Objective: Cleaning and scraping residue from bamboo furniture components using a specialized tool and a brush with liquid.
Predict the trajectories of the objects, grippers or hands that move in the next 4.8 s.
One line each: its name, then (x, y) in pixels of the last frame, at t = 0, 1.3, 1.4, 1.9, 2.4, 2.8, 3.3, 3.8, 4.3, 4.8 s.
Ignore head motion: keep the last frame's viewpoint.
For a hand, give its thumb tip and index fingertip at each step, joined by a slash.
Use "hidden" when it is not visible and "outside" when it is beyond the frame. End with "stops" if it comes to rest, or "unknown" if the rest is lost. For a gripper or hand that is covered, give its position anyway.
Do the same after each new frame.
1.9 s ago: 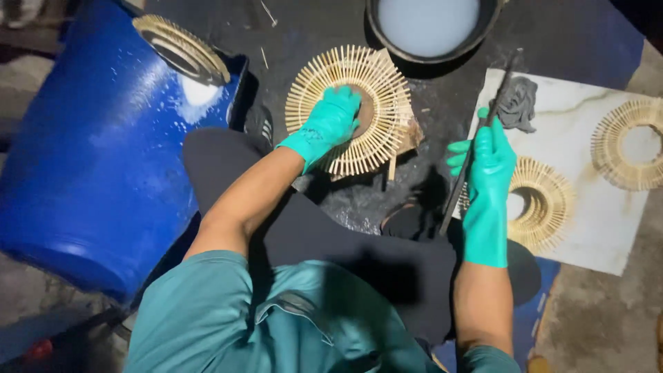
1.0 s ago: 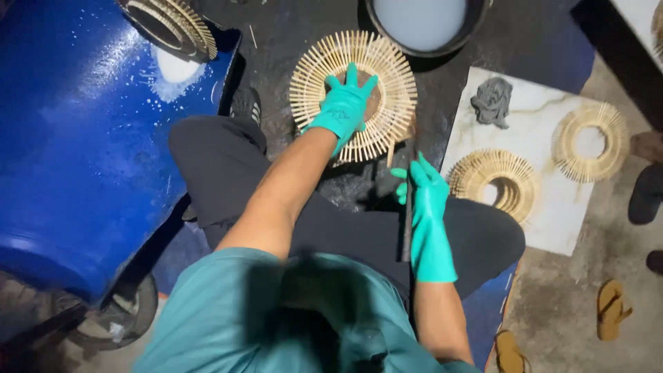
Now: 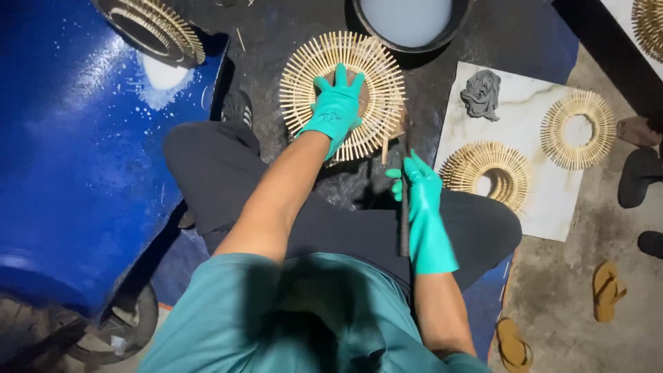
left hand: (358, 124)/(363, 76) (356, 124)/(365, 84) (355, 121)/(359, 78) (349, 128)/(355, 76) (348, 125)/(358, 81) (345, 127)/(358, 83) (342, 128)/(349, 73) (345, 125)/(354, 80) (342, 124)/(344, 70) (349, 121)/(347, 76)

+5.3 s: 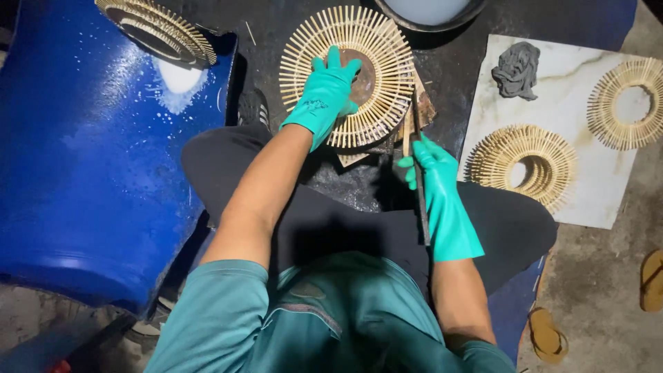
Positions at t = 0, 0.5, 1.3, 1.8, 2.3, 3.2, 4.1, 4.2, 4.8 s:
spoked bamboo ring on wooden hub: (347, 76) (351, 74) (354, 73) (356, 77) (357, 79) (354, 75) (360, 80) stops
left hand: (351, 113)/(358, 60) (343, 100)/(352, 53) (364, 110)/(363, 56) (361, 113)/(364, 59) (361, 112)/(370, 64) (361, 109)/(371, 63) (366, 112)/(351, 62) (366, 113)/(353, 62) (373, 114)/(356, 59)

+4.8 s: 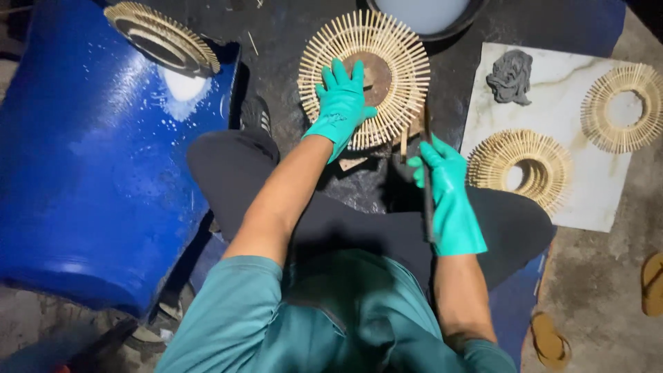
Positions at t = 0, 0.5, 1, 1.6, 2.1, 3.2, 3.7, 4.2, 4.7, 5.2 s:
spoked bamboo ring on wooden hub: (364, 80) (366, 82) (366, 85) (365, 89) (367, 87) (369, 91) (365, 91) stops
left hand: (375, 116)/(358, 64) (379, 119)/(362, 64) (375, 122)/(366, 64) (374, 124)/(370, 70) (374, 125)/(373, 70) (370, 125)/(361, 70) (370, 127)/(359, 72) (366, 128)/(361, 72) (363, 129)/(364, 73) (356, 132)/(369, 78)

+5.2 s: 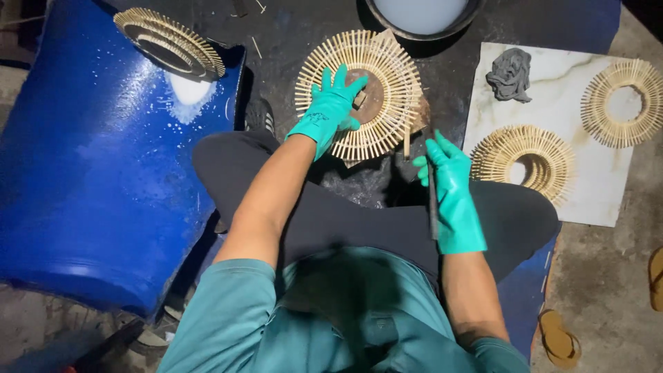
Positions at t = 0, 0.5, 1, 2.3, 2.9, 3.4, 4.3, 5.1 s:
spoked bamboo ring on wooden hub: (358, 95) (359, 98) (359, 91) (366, 84) (357, 86) (352, 90) (365, 97) (367, 95)
left hand: (353, 133)/(365, 80) (357, 131)/(365, 79) (370, 114)/(351, 71) (353, 94)/(349, 82) (356, 114)/(338, 79) (344, 112)/(338, 102) (364, 125)/(366, 121) (367, 133)/(370, 126)

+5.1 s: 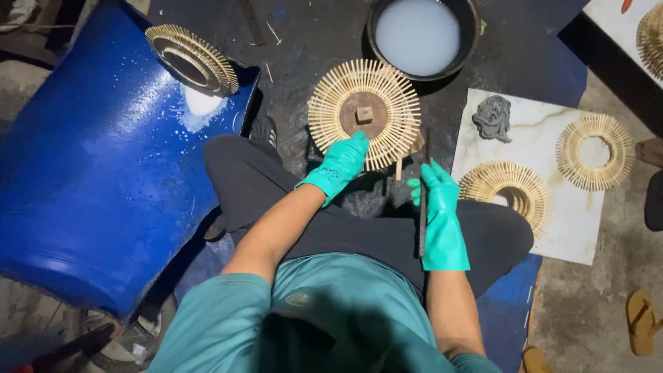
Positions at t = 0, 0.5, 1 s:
long dark metal scraping tool: (424, 192) (418, 192) (481, 88)
left hand: (362, 149)/(364, 143) (380, 155)/(380, 145) (334, 134)/(332, 128)
right hand: (423, 168)/(427, 159) (423, 170)/(427, 163) (447, 100)/(455, 87)

